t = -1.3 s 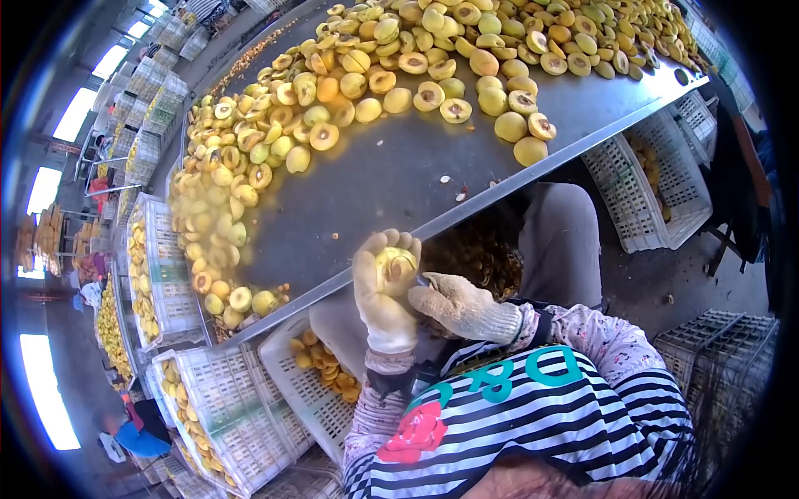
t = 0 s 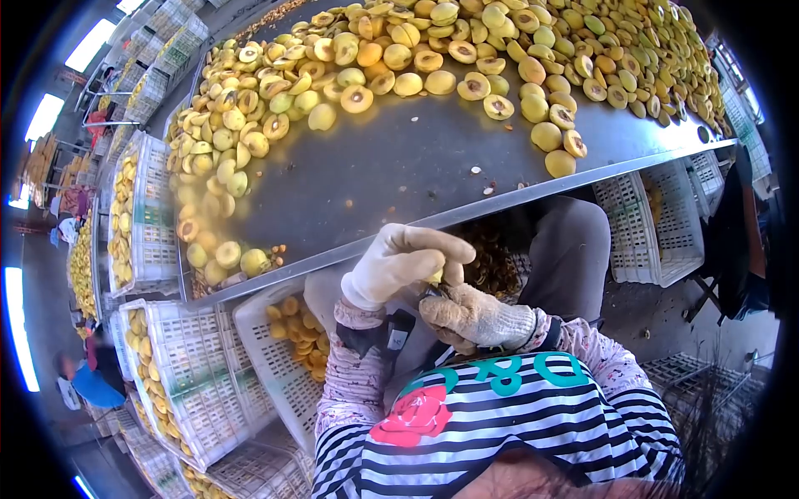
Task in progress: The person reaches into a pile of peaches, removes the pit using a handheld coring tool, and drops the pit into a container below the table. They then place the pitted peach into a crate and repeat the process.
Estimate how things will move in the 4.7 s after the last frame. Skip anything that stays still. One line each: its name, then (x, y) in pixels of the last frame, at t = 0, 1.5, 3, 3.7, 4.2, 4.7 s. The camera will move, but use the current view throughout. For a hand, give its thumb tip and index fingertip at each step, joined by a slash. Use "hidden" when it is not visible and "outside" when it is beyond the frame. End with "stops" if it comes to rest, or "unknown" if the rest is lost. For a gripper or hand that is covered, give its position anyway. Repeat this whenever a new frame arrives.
loop-bladed coring tool: (434, 291) (609, 74) (437, 160) (440, 190) (441, 283) (464, 275)
yellow peach half: hidden hidden hidden (366, 252) (420, 267) (456, 252)
left hand: (433, 260)/(461, 253) (240, 134)/(213, 135) (360, 162)/(348, 134) (329, 237)/(360, 213) (376, 252)/(419, 238) (421, 230)/(449, 220)
right hand: (421, 302)/(442, 326) (600, 73)/(600, 85) (441, 175)/(449, 165) (442, 204)/(457, 191) (435, 300)/(430, 290) (458, 296)/(444, 305)

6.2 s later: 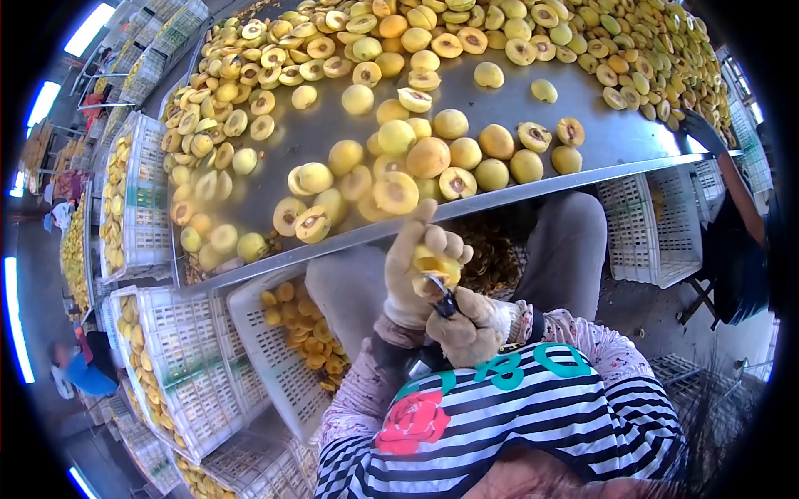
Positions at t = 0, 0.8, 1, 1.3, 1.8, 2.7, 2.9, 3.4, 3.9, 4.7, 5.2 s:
loop-bladed coring tool: (443, 301) (492, 250) (467, 272) (455, 264) (446, 275) (461, 279) (458, 288) (440, 278) (448, 295) (495, 244) (464, 262)
yellow peach half: (396, 192) (425, 198) (441, 250) (440, 246) (433, 258) (456, 254) (465, 271) (436, 250) (442, 259) hidden hidden
yellow peach half: (373, 206) (373, 206) (373, 206) (373, 206) (373, 206) (373, 206) (373, 206) (373, 206) (373, 206) (392, 197) (449, 248)
left hand: (410, 226)/(432, 197) (435, 201)/(426, 174) (427, 223)/(441, 221) (412, 216)/(440, 216) (434, 258)/(445, 239) (450, 226)/(468, 204) (481, 252)/(497, 249) (429, 217)/(456, 207) (422, 231)/(441, 218) (409, 192)/(384, 192) (416, 220)/(452, 220)
right hand: (468, 285)/(477, 334) (496, 268)/(480, 273) (461, 291)/(453, 287) (444, 280)/(440, 279) (434, 298)/(425, 306) (449, 292)/(446, 309) (446, 303)/(453, 309) (456, 270)/(460, 314) (471, 280)/(471, 333) (497, 259)/(488, 278) (458, 278)/(449, 279)

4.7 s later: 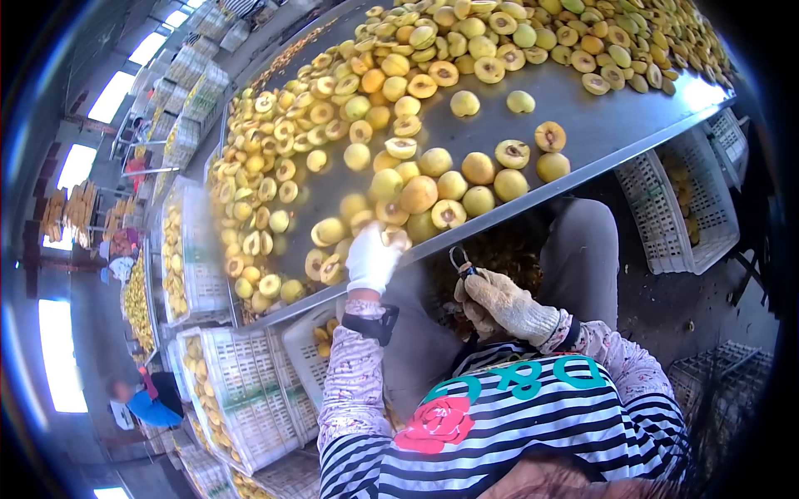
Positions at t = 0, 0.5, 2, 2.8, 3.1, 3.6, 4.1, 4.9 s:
loop-bladed coring tool: (464, 268) (448, 287) (437, 314) (417, 292) (415, 278) (423, 306) (439, 291) (446, 301)
yellow peach half: (393, 238) (428, 276) (430, 297) (407, 294) (403, 287) hidden hidden hidden
yellow peach half: (317, 264) (317, 264) (317, 264) (317, 264) (317, 264) (317, 264) (411, 262) (442, 276)
left hand: (400, 233)/(383, 236) (389, 259)/(422, 254) (422, 273)/(448, 276) (386, 280)/(405, 265) (383, 281)/(400, 261) (293, 315)/(292, 309) (406, 263)/(394, 237) (429, 244)/(443, 243)
right hand: (465, 282)/(464, 299) (439, 302)/(440, 304) (425, 325)/(445, 342) (407, 306)/(406, 283) (405, 298)/(400, 284) (413, 334)/(425, 323) (438, 310)/(433, 310) (437, 314)/(440, 327)

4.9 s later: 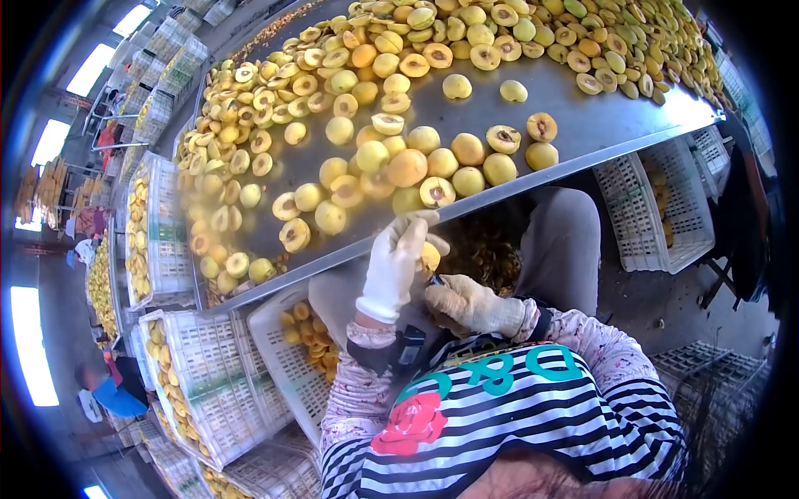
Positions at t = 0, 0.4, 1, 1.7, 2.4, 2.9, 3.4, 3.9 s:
loop-bladed coring tool: (434, 282) (429, 283) (423, 275) (412, 282) (432, 255) (403, 286) (424, 289) (423, 280)
yellow peach half: (427, 257) (416, 264) (413, 252) (407, 258) (412, 265) (388, 277) (325, 309) hidden
left hand: (420, 220)/(433, 221) (390, 232)/(421, 240) (401, 232)/(417, 228) (386, 224)/(403, 210) (400, 244)/(411, 228) (363, 259)/(378, 244) (308, 290)/(327, 291) (309, 231)/(292, 214)
right hand: (426, 295)/(426, 310) (416, 298)/(417, 312) (409, 290)/(412, 301) (428, 265)/(438, 307) (420, 289)/(421, 285) (391, 306)/(389, 281) (417, 314)/(413, 298) (412, 305)/(415, 294)

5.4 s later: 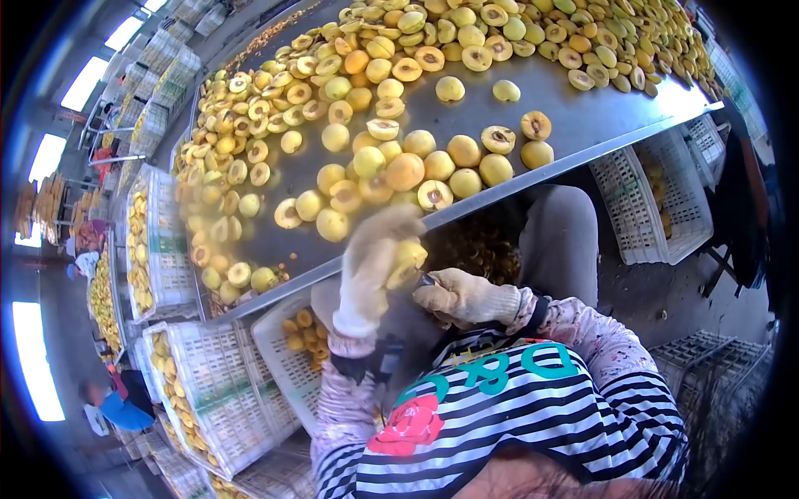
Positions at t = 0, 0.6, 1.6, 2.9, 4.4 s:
yellow peach half: (332, 225) (332, 225) (334, 227) (396, 265) (419, 262)
left hand: (391, 239)/(409, 216) (399, 262)/(426, 256) (344, 238)/(317, 213) (359, 247)/(386, 232) (412, 243)/(426, 247)
right hand: (413, 296)/(422, 312) (409, 303)/(430, 327) (431, 286)/(441, 309) (413, 284)/(419, 300) (412, 297)/(426, 309)

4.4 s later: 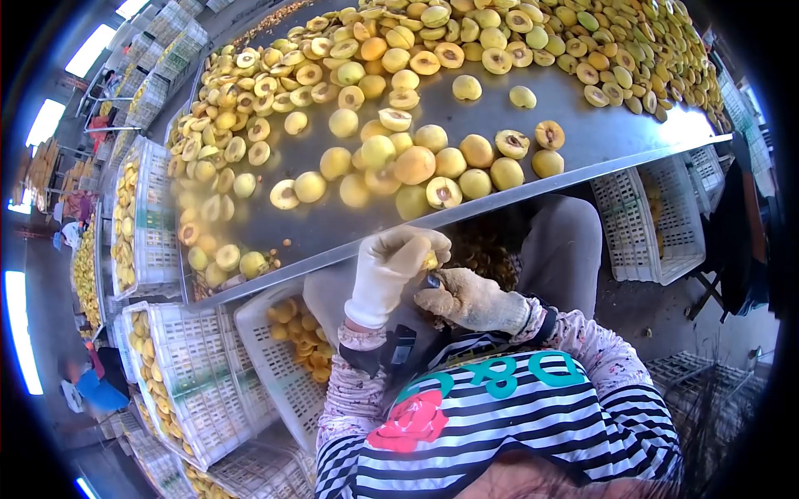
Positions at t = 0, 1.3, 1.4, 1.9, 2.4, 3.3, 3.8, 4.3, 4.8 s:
loop-bladed coring tool: (432, 281) (478, 272) (464, 267) (461, 272) (415, 271) (415, 271) (434, 265) (429, 283) (406, 288)
yellow peach half: (427, 259) (446, 254) (403, 278) hidden hidden hidden hidden hidden hidden
yellow peach half: (355, 190) (355, 190) (355, 190) (361, 188) (393, 255) (394, 256) (421, 241) (419, 258) (395, 265)
left hand: (425, 240)/(438, 246) (434, 243)/(438, 246) (383, 273)/(387, 266) (372, 194)/(358, 165) (355, 237)/(389, 226) (361, 236)/(390, 230) (401, 224)/(414, 205) (397, 241)/(417, 220) (381, 235)/(407, 217)
right hand: (418, 296)/(428, 309) (499, 258)/(503, 308) (473, 264)/(479, 309) (467, 295)/(464, 307) (400, 281)/(397, 280) (400, 285)/(404, 286) (421, 281)/(417, 296) (414, 303)/(414, 306) (423, 273)/(433, 316)

